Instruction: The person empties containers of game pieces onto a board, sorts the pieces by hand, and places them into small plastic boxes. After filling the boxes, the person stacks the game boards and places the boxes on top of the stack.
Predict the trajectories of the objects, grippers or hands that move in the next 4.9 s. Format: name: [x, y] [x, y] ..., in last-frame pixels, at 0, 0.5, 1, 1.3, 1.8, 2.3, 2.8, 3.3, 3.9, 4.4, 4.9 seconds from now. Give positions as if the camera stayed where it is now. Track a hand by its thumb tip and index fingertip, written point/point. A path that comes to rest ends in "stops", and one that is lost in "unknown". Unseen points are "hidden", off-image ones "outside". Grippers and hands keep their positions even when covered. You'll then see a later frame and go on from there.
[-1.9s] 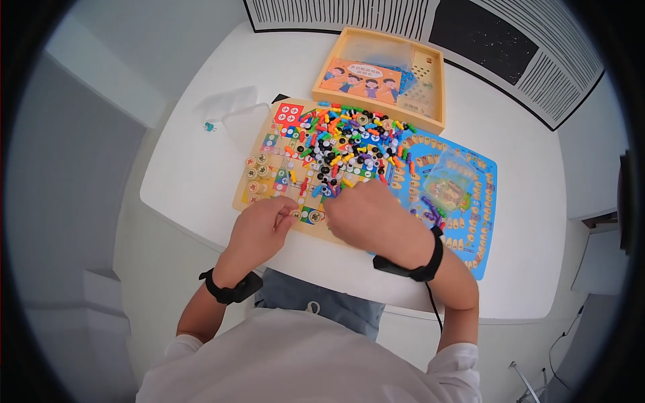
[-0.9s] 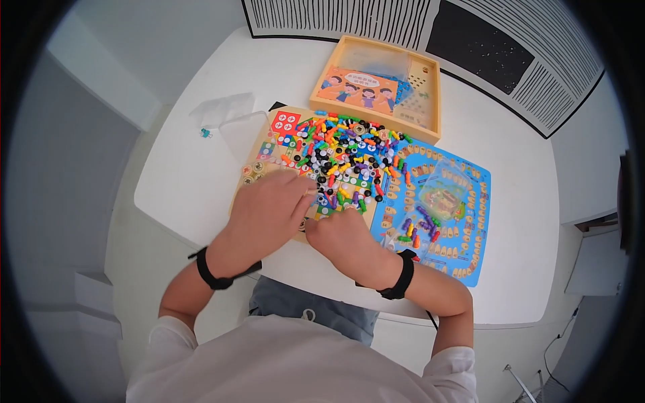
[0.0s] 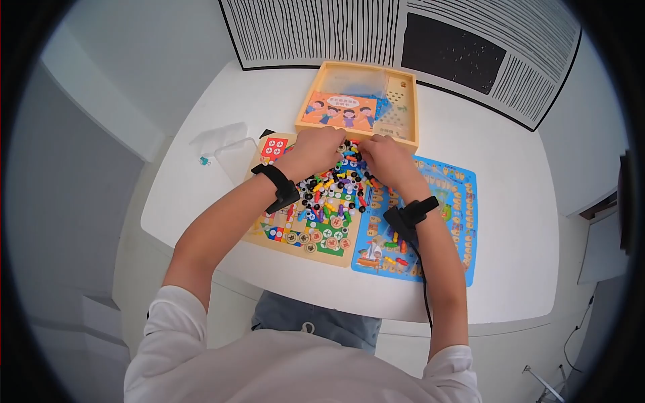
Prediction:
round wooden chess piece with black character: hidden hidden hidden hidden hidden hidden [358, 181] [355, 183] [348, 185] [363, 230] [361, 229]
left hand: [334, 155]/[336, 144] [331, 157]/[337, 145] [334, 159]/[341, 144] [335, 162]/[342, 148] [331, 160]/[335, 152] [334, 153]/[341, 146] [285, 250]/[286, 234] [285, 250]/[278, 228] [283, 248]/[280, 232] [283, 246]/[283, 232] [280, 243]/[279, 228]
right hand: [366, 154]/[363, 149] [366, 161]/[367, 153] [369, 155]/[369, 148] [367, 157]/[367, 152] [367, 155]/[366, 152] [369, 164]/[371, 159] [360, 184]/[364, 177] [356, 184]/[366, 178] [351, 189]/[357, 187] [364, 230]/[367, 221] [374, 222]/[370, 213]

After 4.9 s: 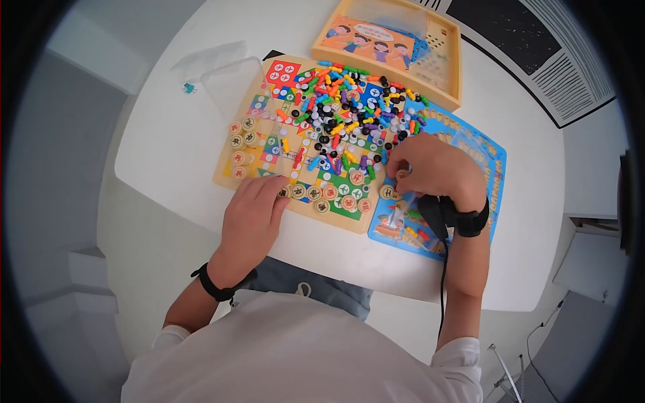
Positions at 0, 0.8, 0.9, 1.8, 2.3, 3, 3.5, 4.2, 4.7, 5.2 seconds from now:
round wooden chess piece with black character: [284, 191] hidden hidden [248, 149] [253, 153] [255, 152] [253, 149] [251, 145] [250, 151] hidden
round wooden chess piece with black character: [298, 190] [299, 192] [302, 191] hidden hidden [271, 148] [271, 147] hidden hidden hidden
left hand: [284, 199]/[284, 180] [301, 201]/[304, 182] [304, 202]/[307, 182] [258, 158]/[253, 138] [253, 159]/[249, 139] [258, 157]/[252, 141] [270, 155]/[265, 145] [255, 155]/[246, 142] [253, 160]/[244, 147] [262, 144]/[253, 128]
right hand: [405, 187]/[400, 174] [384, 190]/[389, 177] [385, 191]/[390, 179] [400, 170]/[395, 162] [402, 176]/[403, 163] [400, 178]/[398, 167] unknown

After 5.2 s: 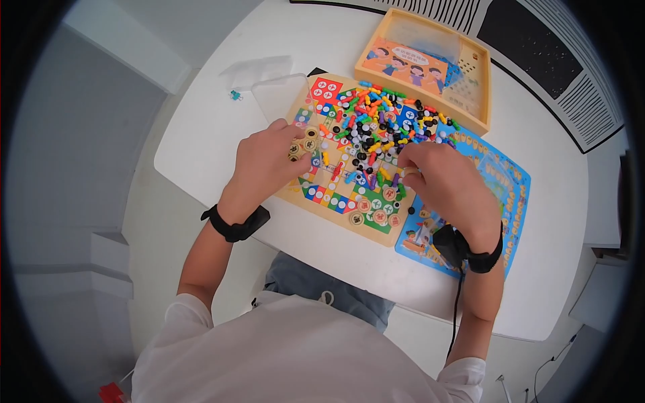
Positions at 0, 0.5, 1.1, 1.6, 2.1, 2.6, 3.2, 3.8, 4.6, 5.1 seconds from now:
round wooden chess piece with black character: hidden hidden hidden hidden hidden hidden hidden hidden [358, 189] [314, 146]
left hand: [305, 155]/[297, 139] [311, 152]/[300, 144] [311, 153]/[306, 140] [309, 155]/[305, 137] [307, 143]/[307, 138] [308, 142]/[307, 136] [306, 135]/[302, 136] [309, 155]/[302, 150] [368, 212]/[365, 169] [316, 165]/[318, 150]
right hand: [412, 177]/[413, 167] [415, 177]/[415, 168] [418, 177]/[413, 168] [415, 177]/[413, 168] [416, 177]/[414, 170] [416, 178]/[415, 170] [417, 177]/[414, 171] [416, 180]/[414, 171] [368, 185]/[372, 170] [371, 178]/[376, 163]

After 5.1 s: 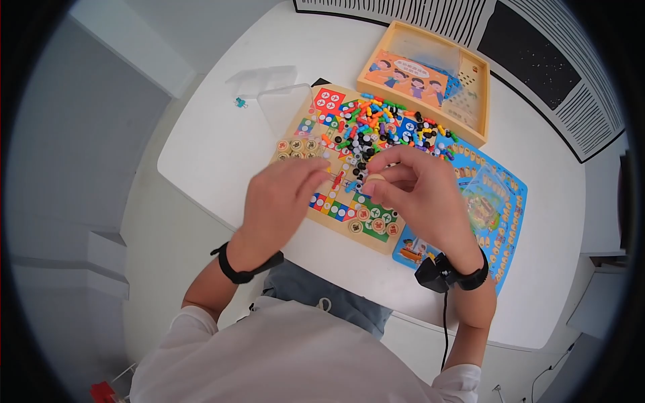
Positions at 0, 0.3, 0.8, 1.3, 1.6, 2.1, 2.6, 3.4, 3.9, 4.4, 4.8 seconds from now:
round wooden chess piece with black character: [317, 155] [300, 139] [304, 138] [311, 144] stops
round wooden chess piece with black character: [375, 180] [378, 174] [380, 175] [364, 186] [351, 199] [308, 154] stops
round wooden chess piece with black character: [355, 226] [355, 226] [355, 226] [355, 226] [355, 226] [355, 226] [355, 226] [356, 227] [356, 226] [332, 195] [313, 171]
round wooden chess piece with red character: hidden hidden hidden hidden hidden hidden hidden [388, 203] [395, 210] [403, 218] hidden
left hand: [318, 173]/[321, 159] [299, 142]/[301, 135] [308, 138]/[306, 132] [351, 208]/[355, 180] [348, 205]/[352, 187] [310, 166]/[296, 151] [314, 166]/[304, 146] [355, 236]/[356, 219] [355, 234]/[356, 223] [360, 221]/[366, 210] [352, 213]/[359, 197]
right hand: [371, 187]/[376, 172] [374, 184]/[375, 170] [378, 182]/[379, 167] [372, 187]/[373, 163] [364, 203]/[364, 179] [371, 190]/[376, 178] [374, 195]/[378, 186] [393, 202]/[395, 200] [390, 212]/[391, 201] [422, 191]/[415, 180] [417, 217]/[410, 198]

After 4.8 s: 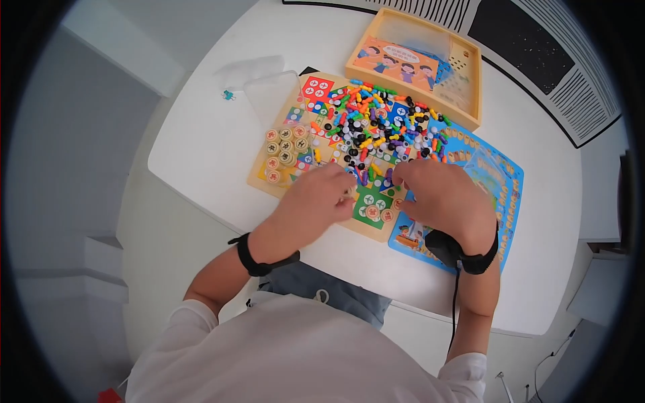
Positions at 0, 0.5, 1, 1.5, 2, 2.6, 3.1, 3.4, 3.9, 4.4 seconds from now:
round wooden chess piece with black character: [303, 158] [280, 132] [293, 128] [295, 129] stops
round wooden chess piece with red character: [372, 213] [372, 213] [372, 213] [372, 213] [372, 213] [336, 181] [306, 154] [287, 139] [285, 140] hidden
left hand: [345, 200]/[351, 183] [283, 139]/[282, 124] [293, 138]/[295, 119] [295, 137]/[297, 125] [300, 135]/[298, 123] [370, 226]/[375, 211] [360, 219]/[367, 206] [291, 145]/[289, 133] [282, 145]/[283, 133] [279, 148]/[289, 142]
right hand: [412, 202]/[404, 183] [409, 202]/[407, 180] [407, 200]/[409, 180] [405, 201]/[408, 182] [405, 203]/[403, 184] [392, 212]/[394, 197] [387, 212]/[391, 201] [385, 211]/[389, 203] [391, 209]/[386, 202] [389, 210]/[382, 205]

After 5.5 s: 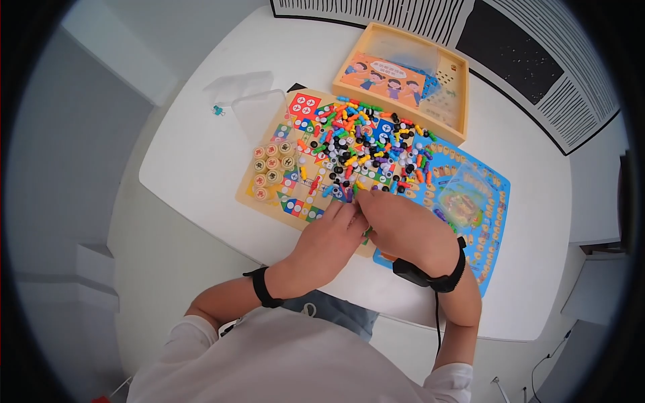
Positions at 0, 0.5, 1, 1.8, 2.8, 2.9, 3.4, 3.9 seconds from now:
left hand: [354, 239]/[363, 218] [343, 241]/[362, 219] [334, 238]/[352, 219] [284, 162]/[283, 142] [287, 167]/[291, 145] [286, 166]/[289, 144] [313, 164]/[315, 143] [337, 167]/[341, 150]
right hand: [371, 226]/[368, 212] [381, 229]/[379, 213] [382, 188]/[384, 176] unknown

